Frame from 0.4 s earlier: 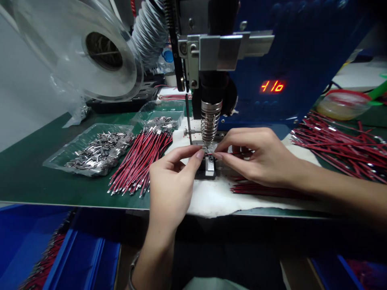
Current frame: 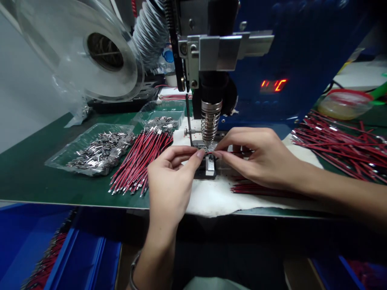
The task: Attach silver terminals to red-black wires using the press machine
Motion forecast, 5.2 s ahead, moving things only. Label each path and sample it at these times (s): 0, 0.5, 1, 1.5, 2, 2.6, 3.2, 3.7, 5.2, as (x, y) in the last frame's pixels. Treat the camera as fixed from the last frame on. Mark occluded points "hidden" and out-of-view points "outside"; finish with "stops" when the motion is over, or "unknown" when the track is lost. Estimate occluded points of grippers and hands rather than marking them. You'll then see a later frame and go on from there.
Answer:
red-black wire: (220, 157) (220, 157) (220, 157) (219, 157) (219, 157) (220, 157) (220, 157) (220, 157) (228, 154)

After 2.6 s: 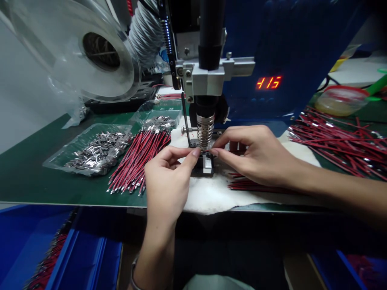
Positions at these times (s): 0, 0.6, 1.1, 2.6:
red-black wire: (216, 155) (217, 155) (217, 155) (225, 151)

